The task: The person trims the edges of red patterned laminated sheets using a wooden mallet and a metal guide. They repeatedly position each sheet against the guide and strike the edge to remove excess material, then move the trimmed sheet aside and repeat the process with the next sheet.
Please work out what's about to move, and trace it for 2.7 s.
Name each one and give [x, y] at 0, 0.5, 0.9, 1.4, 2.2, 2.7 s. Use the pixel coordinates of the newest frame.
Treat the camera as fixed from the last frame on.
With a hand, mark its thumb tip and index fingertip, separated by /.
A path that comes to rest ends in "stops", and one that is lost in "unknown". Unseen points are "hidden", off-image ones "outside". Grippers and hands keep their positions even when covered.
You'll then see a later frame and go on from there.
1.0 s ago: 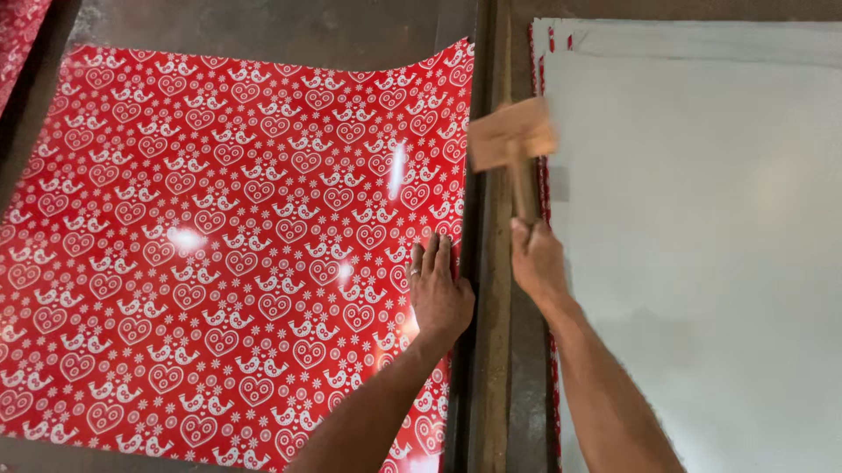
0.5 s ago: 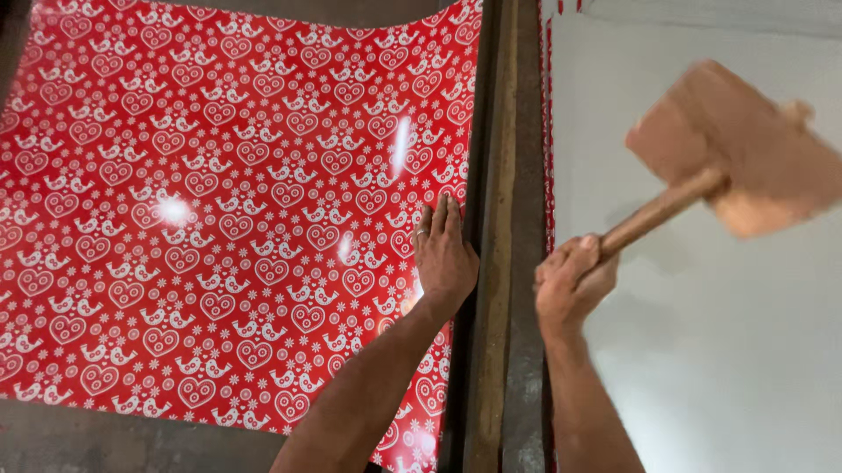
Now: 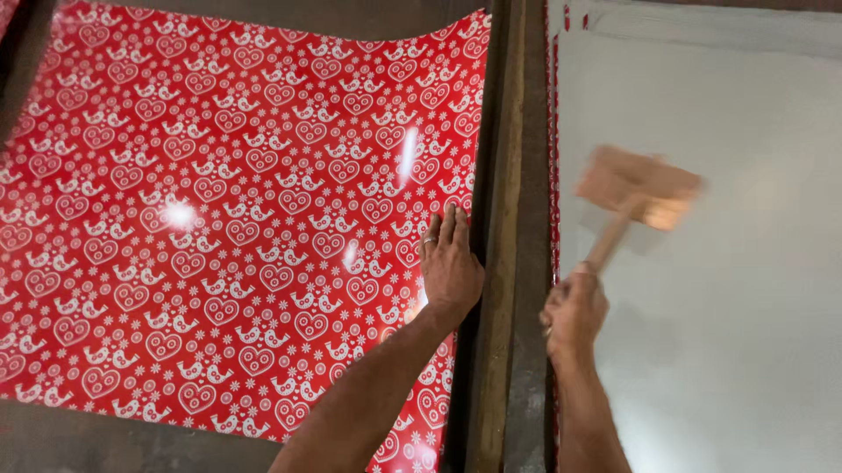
wooden mallet: [631, 206] [537, 201] [585, 201] [590, 162] [647, 188] [547, 122]
right hand: [570, 268]/[552, 286] [550, 253]/[535, 273] [575, 244]/[549, 258] [592, 223]/[566, 236] [581, 199]/[553, 211] [555, 159]/[535, 179]

